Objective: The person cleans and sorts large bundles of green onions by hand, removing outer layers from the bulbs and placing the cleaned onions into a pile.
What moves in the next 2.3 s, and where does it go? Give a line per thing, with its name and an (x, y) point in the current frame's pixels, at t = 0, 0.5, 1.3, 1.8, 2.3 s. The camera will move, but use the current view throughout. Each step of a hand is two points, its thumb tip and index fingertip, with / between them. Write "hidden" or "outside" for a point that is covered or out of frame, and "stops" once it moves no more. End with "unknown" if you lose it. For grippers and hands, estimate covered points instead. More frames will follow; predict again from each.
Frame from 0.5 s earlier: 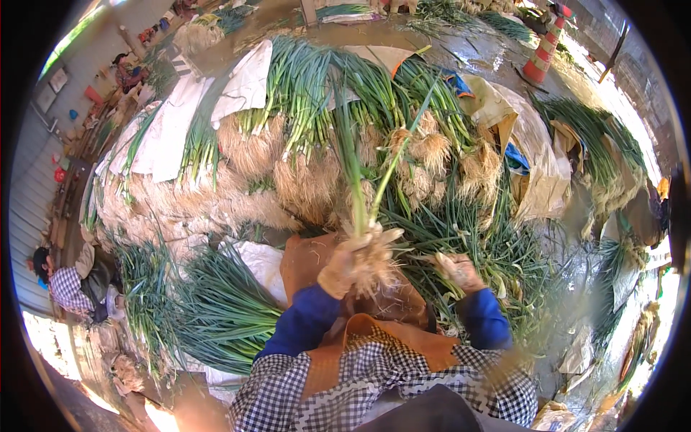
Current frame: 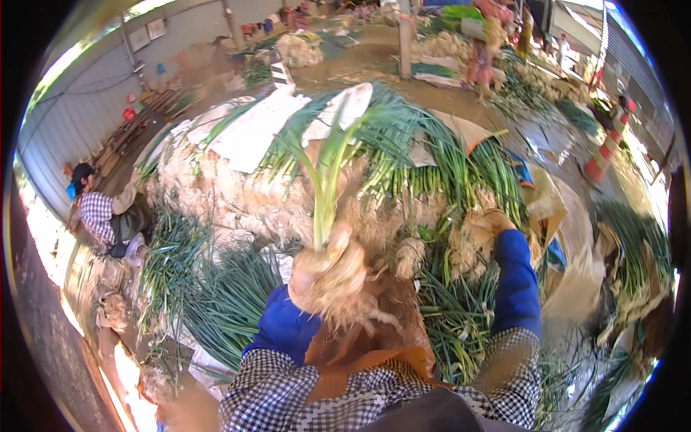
bunch of green onions: (324, 211) (373, 226) (380, 249) (380, 256) (385, 257)
single green onion: hidden hidden (445, 229) (439, 242) (441, 236)
left hand: (327, 259)/(329, 256) (417, 259)/(421, 265) (424, 291)/(424, 286) (425, 298)/(423, 294) (424, 302)/(423, 300)
right hand: (476, 213)/(476, 199) (485, 249)/(483, 245) (470, 243)/(485, 232) (433, 283)/(430, 285) (435, 241)/(435, 245)

